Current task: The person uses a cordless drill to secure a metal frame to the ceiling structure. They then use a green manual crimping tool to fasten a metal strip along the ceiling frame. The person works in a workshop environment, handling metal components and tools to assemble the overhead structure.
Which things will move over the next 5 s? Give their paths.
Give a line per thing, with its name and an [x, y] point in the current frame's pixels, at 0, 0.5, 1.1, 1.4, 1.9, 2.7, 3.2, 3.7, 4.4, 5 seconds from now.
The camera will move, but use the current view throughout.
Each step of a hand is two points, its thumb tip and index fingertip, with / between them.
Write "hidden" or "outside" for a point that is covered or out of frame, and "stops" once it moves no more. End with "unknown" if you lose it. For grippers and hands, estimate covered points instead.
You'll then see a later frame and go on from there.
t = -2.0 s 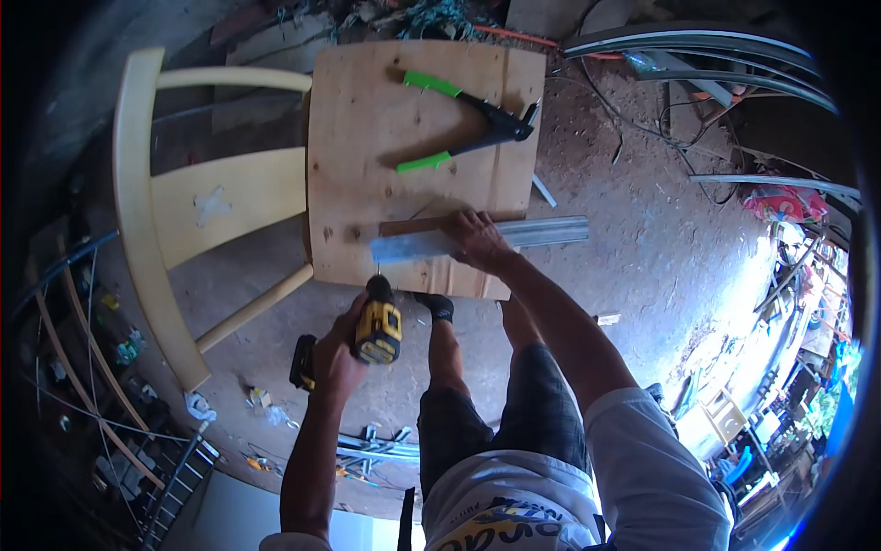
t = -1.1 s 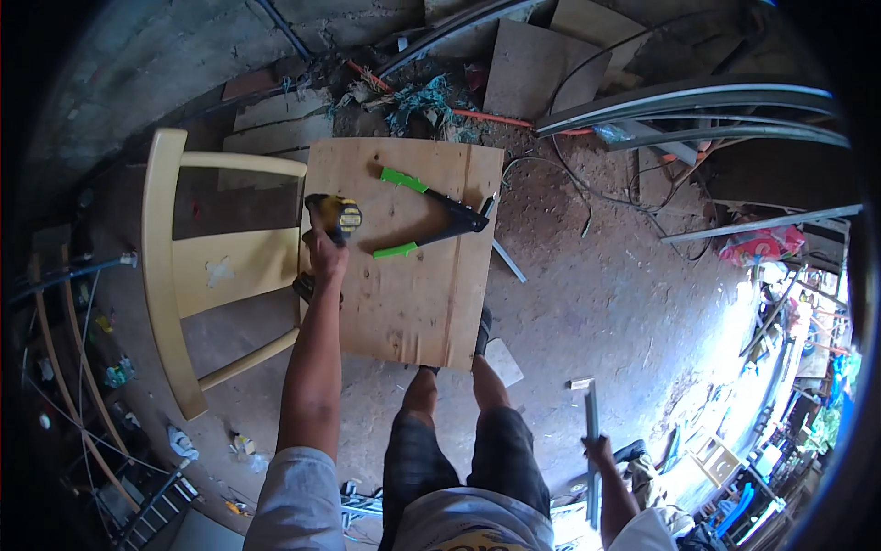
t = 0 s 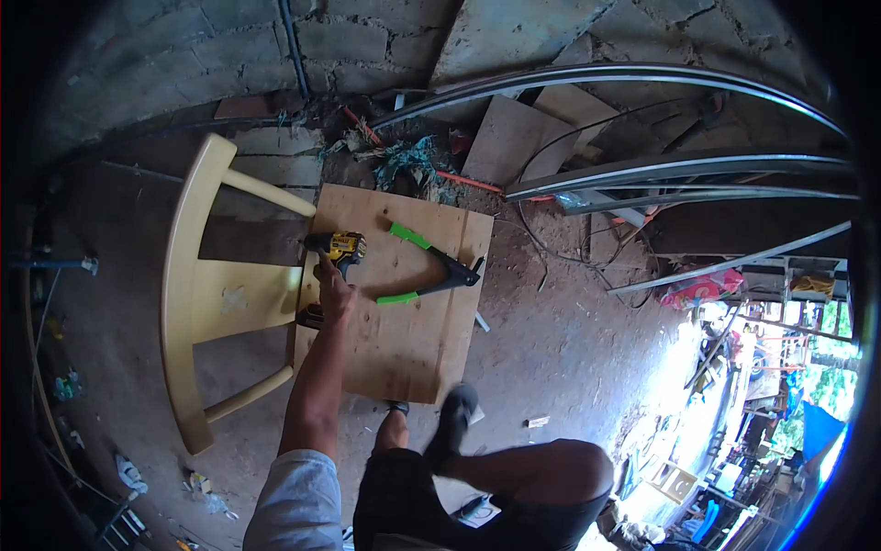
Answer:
yellow and black cordless drill: [340, 248] [240, 350] hidden hidden hidden hidden hidden hidden hidden hidden
short silver metal channel strip: [561, 500] [589, 484] [747, 477] hidden hidden hidden hidden hidden hidden hidden
left hand: [347, 285]/[319, 251] [256, 394]/[231, 278] unknown
right hand: [523, 515]/[534, 516] [579, 476]/[586, 476] [713, 517]/[715, 516] unknown

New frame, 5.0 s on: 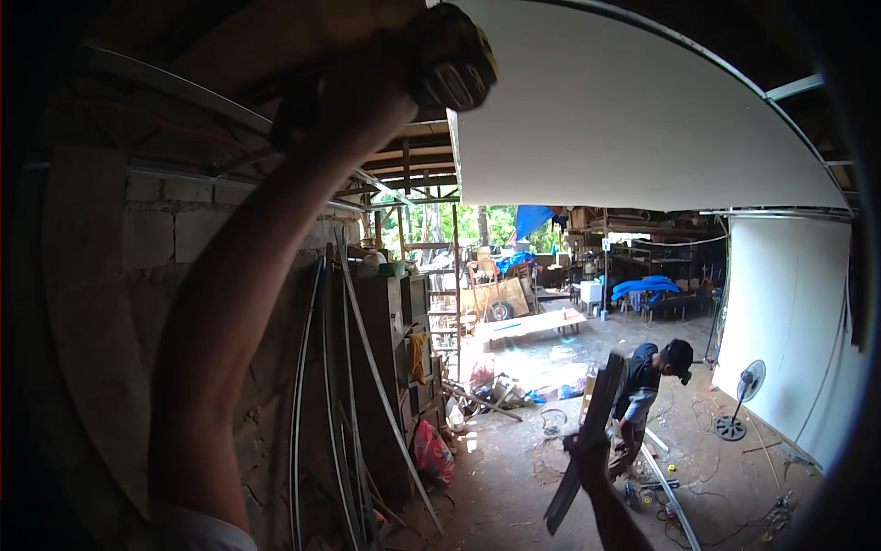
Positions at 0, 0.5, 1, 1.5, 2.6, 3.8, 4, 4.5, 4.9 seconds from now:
yellow and black cordless drill: [446, 62] [402, 92] [401, 59] [409, 97] [412, 98] outside outside outside outside
short silver metal channel strip: [588, 441] [602, 521] hidden hidden hidden outside outside outside outside
left hand: [449, 82]/[452, 21] [397, 99]/[415, 41] [416, 74]/[418, 13] [396, 91]/[430, 49] [423, 64]/[421, 23] outside outside outside outside
right hand: [564, 446]/[576, 439] outside outside outside outside outside outside outside outside

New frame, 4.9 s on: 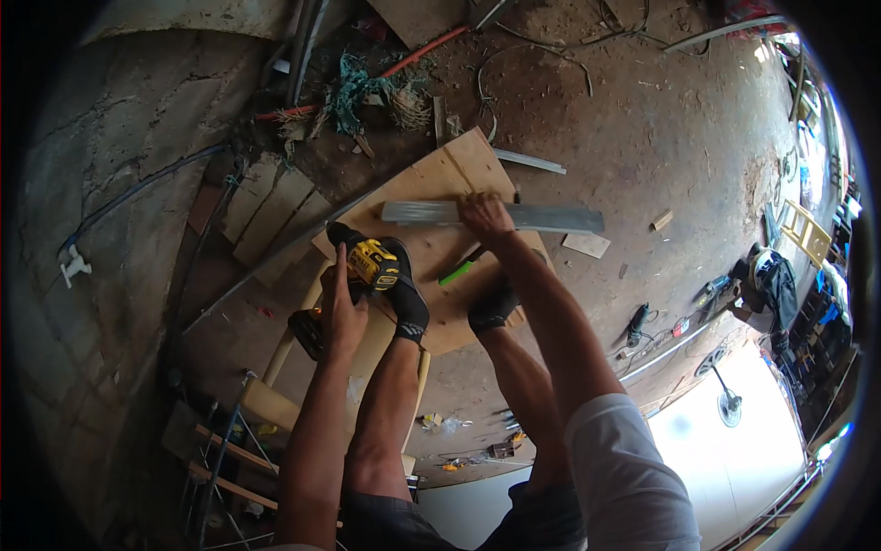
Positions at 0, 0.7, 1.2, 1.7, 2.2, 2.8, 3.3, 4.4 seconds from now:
yellow and black cordless drill: [369, 263] [478, 212] [463, 222] [463, 222] [463, 222] hidden hidden hidden
short silver metal channel strip: [493, 216] [627, 271] [668, 365] hidden hidden hidden hidden hidden
green-handled black riveting/crimping tool: [476, 251] [613, 331] [663, 543] hidden hidden hidden hidden hidden
left hand: [366, 299]/[344, 244] [467, 240]/[464, 199] [571, 474]/[596, 440] unknown
right hand: [476, 213]/[474, 204] [622, 305]/[638, 284] [652, 381]/[675, 347] unknown

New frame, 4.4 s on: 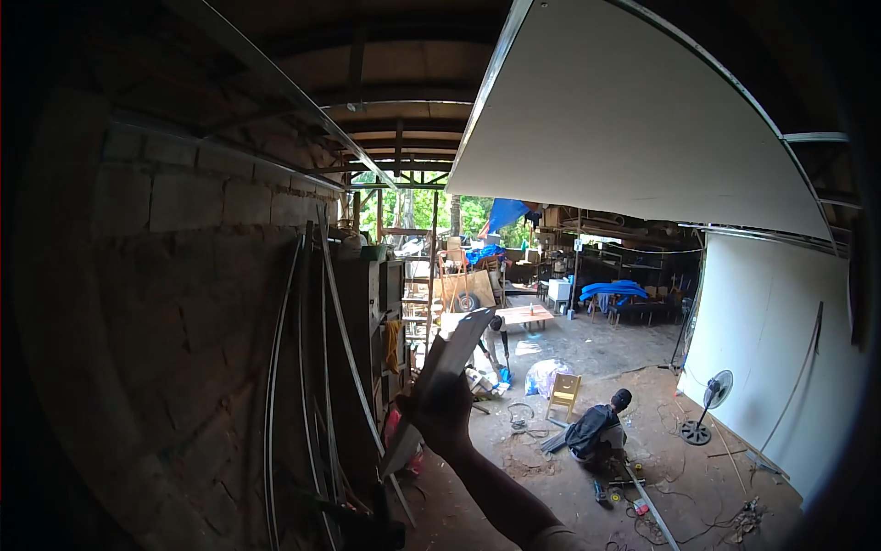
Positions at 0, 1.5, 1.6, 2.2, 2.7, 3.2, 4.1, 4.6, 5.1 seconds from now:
short silver metal channel strip: [438, 386] [353, 20] [347, 14] outside outside outside [354, 417] [368, 420] [372, 425]
green-handled black riveting/crimping tool: [361, 528] [294, 520] [294, 522] [295, 520] [301, 520] [304, 522] [323, 472] [333, 473] [337, 474]
left hand: outside/[354, 536] outside/[295, 528] outside/[294, 528] outside/[296, 533] outside/[302, 532] outside/[304, 533] [339, 516]/[298, 474] [346, 510]/[311, 471] [351, 510]/[317, 472]
right hand: [400, 401]/[425, 383] outside outside outside outside outside [352, 448]/[364, 413] [368, 453]/[374, 416] [375, 455]/[381, 420]

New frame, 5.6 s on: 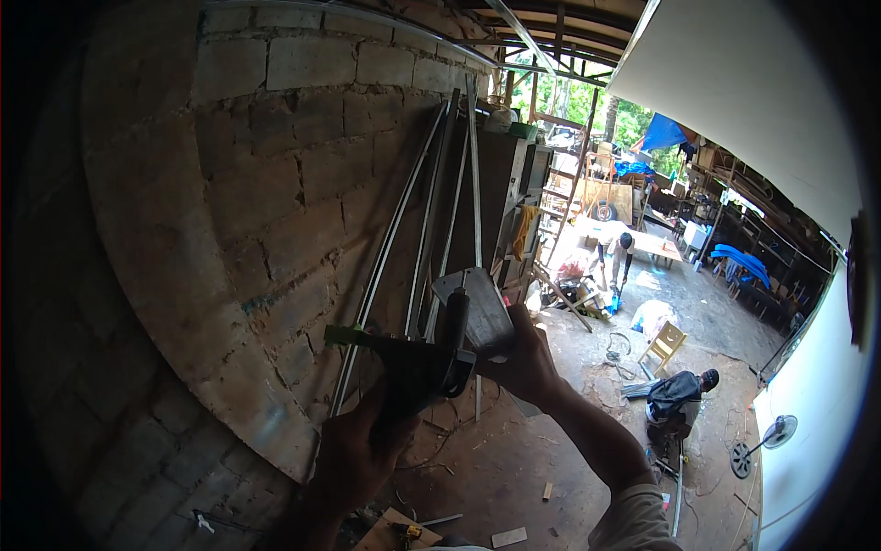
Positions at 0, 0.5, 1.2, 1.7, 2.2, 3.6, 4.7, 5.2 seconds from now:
short silver metal channel strip: [485, 322] [486, 335] [525, 381] [498, 310] [504, 338] [513, 349] hidden hidden
green-handled black riveting/crimping tool: [417, 372] [404, 388] [414, 416] [524, 375] [546, 373] [564, 364] hidden hidden
left hand: [413, 418]/[399, 369] [404, 431]/[382, 384] [419, 464]/[408, 431] [522, 437]/[524, 405] [540, 441]/[539, 423] [494, 424]/[485, 400] unknown
right hand: [474, 359]/[498, 321] [488, 366]/[504, 335] [516, 388]/[525, 373] [493, 326]/[514, 288] [536, 345]/[526, 315] [542, 378]/[551, 342] unknown

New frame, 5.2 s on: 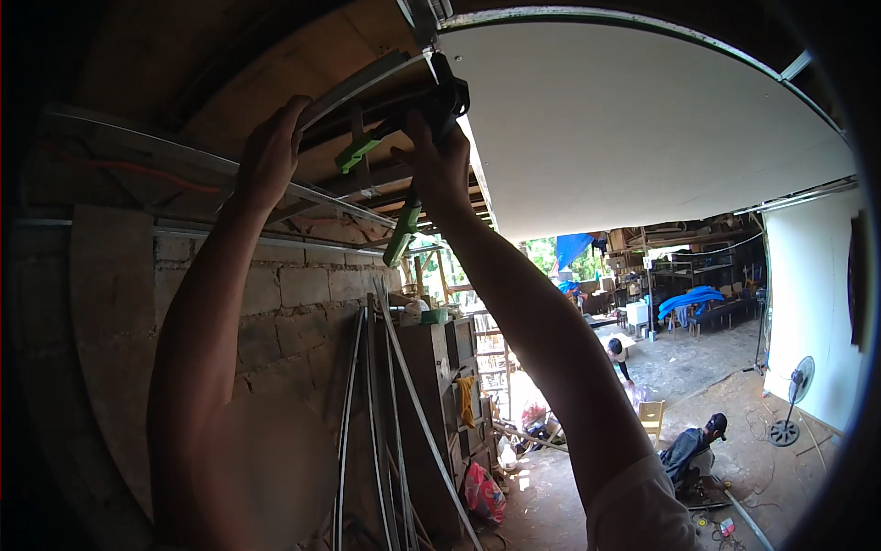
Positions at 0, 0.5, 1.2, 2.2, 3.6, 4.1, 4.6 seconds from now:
short silver metal channel strip: [335, 96] [335, 94] [325, 91] [315, 76] [272, 103] [263, 108] [297, 86]
green-handled black riveting/crimping tool: [428, 113] [431, 104] [414, 100] [400, 93] [380, 116] [365, 125] [377, 103]
left hand: [298, 129]/[308, 101] [303, 126]/[312, 98] [289, 115]/[303, 85] [288, 84]/[307, 61] [284, 84]/[293, 53] [264, 76]/[273, 51] [290, 85]/[308, 51]
right hand: [411, 113]/[409, 117] [412, 109]/[411, 111] [397, 89]/[402, 92] [401, 70]/[393, 76] [389, 74]/[392, 86] [383, 65]/[382, 79] [394, 64]/[395, 79]

